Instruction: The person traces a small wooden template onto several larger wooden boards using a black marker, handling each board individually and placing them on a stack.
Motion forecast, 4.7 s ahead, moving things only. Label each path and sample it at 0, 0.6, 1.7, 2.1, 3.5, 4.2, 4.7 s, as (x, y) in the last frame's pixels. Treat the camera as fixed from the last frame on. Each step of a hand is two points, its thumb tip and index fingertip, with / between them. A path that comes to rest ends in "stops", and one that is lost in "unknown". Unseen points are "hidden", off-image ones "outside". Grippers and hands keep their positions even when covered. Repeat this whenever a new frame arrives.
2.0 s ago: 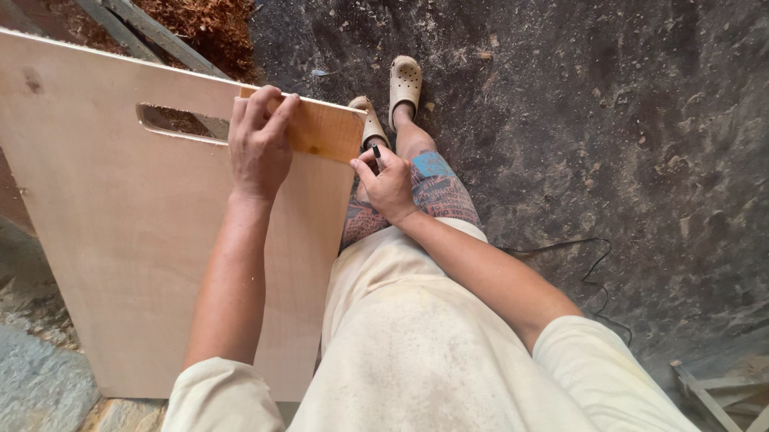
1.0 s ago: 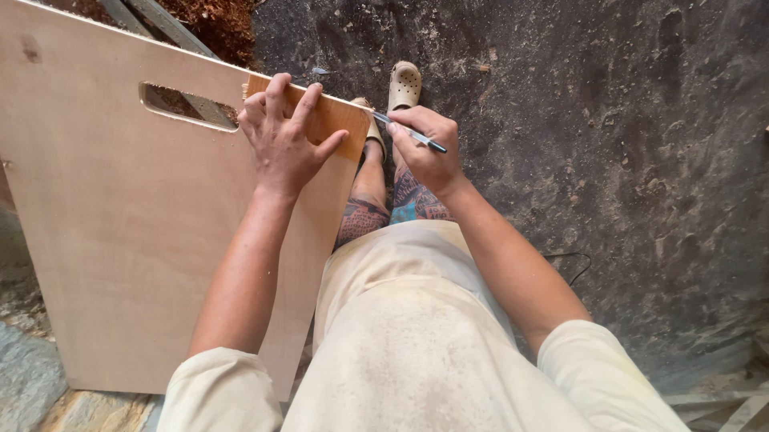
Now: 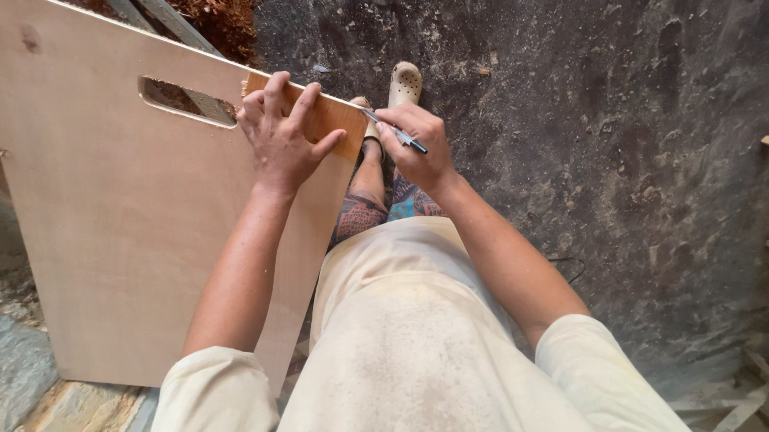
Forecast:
small orange-brown wooden template: (306, 116) (306, 114) (294, 117) (296, 134) (201, 106) outside (17, 34)
black marker pen: (396, 132) (397, 135) (435, 129) (400, 73) (200, 49) (94, 3) (112, 5)
left hand: (342, 135)/(316, 90) (342, 135)/(317, 89) (332, 135)/(299, 93) (361, 158)/(288, 111) (174, 103)/(114, 60) (46, 82)/outside outside
right hand: (383, 124)/(379, 114) (384, 131)/(378, 117) (420, 129)/(416, 122) (373, 78)/(368, 71) (209, 81)/(193, 73) (101, 30)/outside (120, 51)/outside

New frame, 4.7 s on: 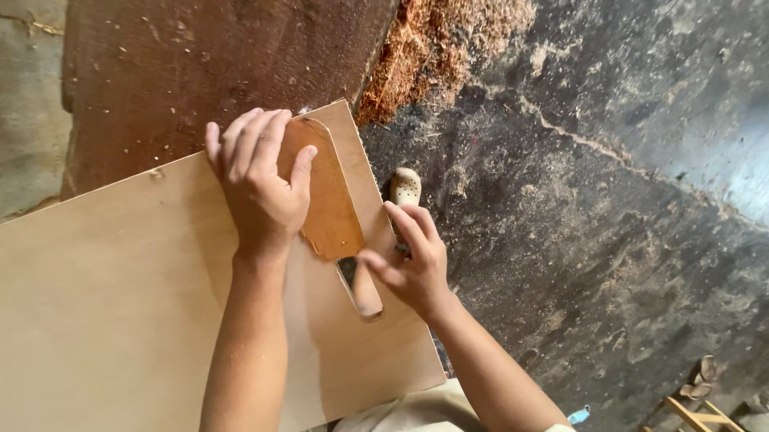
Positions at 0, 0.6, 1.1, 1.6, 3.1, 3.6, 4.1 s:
small orange-brown wooden template: (322, 192) (326, 185) (338, 177) stops
black marker pen: (404, 251) (407, 265) (411, 273) stops
left hand: (312, 150)/(289, 115) (295, 153)/(281, 123) (318, 142)/(306, 113) (324, 140)/(310, 116) (307, 140)/(296, 118) stops
right hand: (363, 253)/(389, 203) (378, 244)/(390, 212) (383, 246)/(394, 223) (382, 245)/(394, 223) (382, 242)/(393, 222) (384, 241)/(393, 222) (388, 242)/(394, 222)

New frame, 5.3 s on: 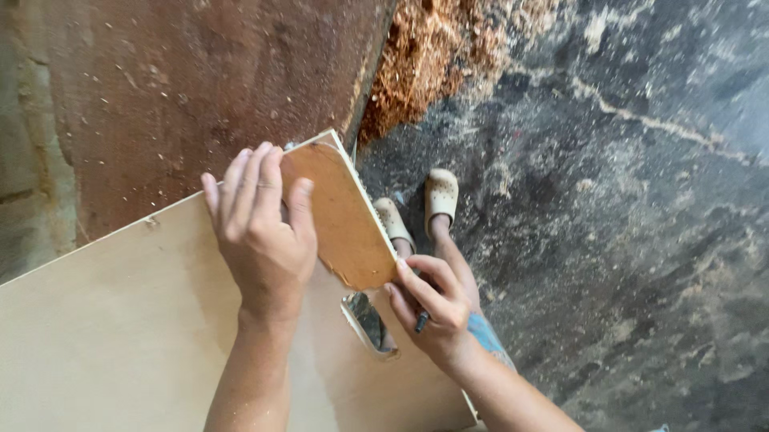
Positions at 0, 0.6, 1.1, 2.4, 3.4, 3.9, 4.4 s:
small orange-brown wooden template: (334, 218) (329, 223) (328, 225) (310, 289) outside outside outside
black marker pen: (423, 319) (472, 240) (377, 126) (520, 252) outside outside outside
left hand: (310, 184)/(275, 149) (364, 206)/(262, 150) (364, 208)/(264, 151) (267, 256)/(230, 239) outside outside outside
right hand: (393, 282)/(399, 263) (492, 226)/(431, 205) (337, 121)/(337, 120) (478, 248)/(462, 237) outside outside outside

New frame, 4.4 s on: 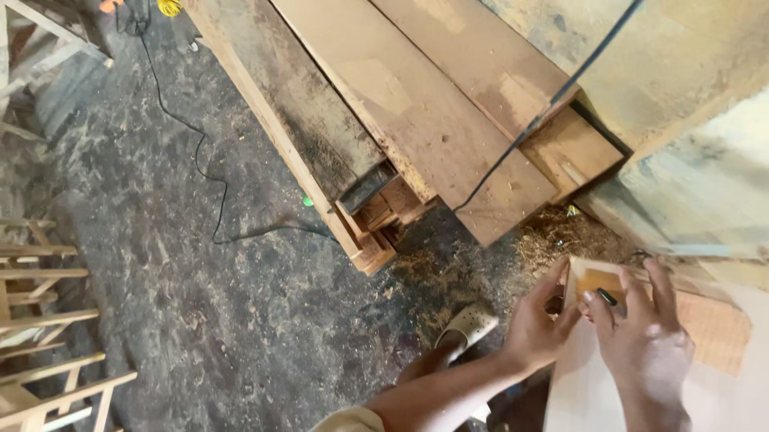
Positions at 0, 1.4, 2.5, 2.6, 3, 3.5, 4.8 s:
small orange-brown wooden template: (663, 318) (633, 299) (599, 323) (600, 324) (583, 337) stops
black marker pen: (607, 298) (641, 293) (613, 313) (613, 314) (588, 329) stops
left hand: (583, 305)/(562, 255) (570, 302)/(567, 259) (541, 329)/(534, 287) (540, 329)/(535, 288) (527, 348)/(517, 303) stops
right hand: (592, 297)/(626, 273) (633, 283)/(648, 276) (600, 297)/(608, 296) (599, 296)/(608, 296) (575, 310)/(584, 306) stops

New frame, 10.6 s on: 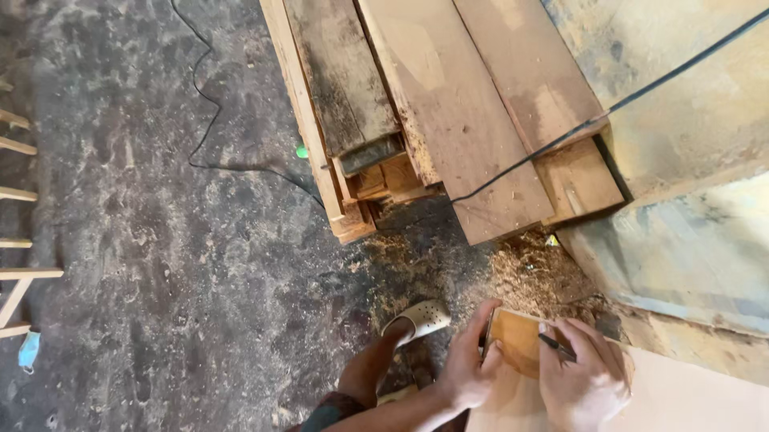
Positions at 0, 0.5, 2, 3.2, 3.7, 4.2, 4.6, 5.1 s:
small orange-brown wooden template: (552, 352) (550, 352) (552, 352) (547, 350) (549, 352) (557, 357) (555, 356) outside
black marker pen: (555, 346) (556, 345) (554, 345) (553, 339) (588, 374) (625, 381) (620, 423) outside
left hand: (496, 344)/(501, 305) (492, 342)/(500, 304) (491, 342)/(497, 301) (492, 341)/(497, 302) (496, 348)/(496, 306) (492, 351)/(489, 313) (515, 356)/(513, 307) (488, 342)/(478, 303)
right hand: (552, 326)/(561, 324) (550, 323)/(560, 320) (547, 326)/(560, 321) (548, 321)/(559, 318) (569, 345)/(594, 328) (586, 367)/(629, 337) (576, 389)/(634, 381) outside

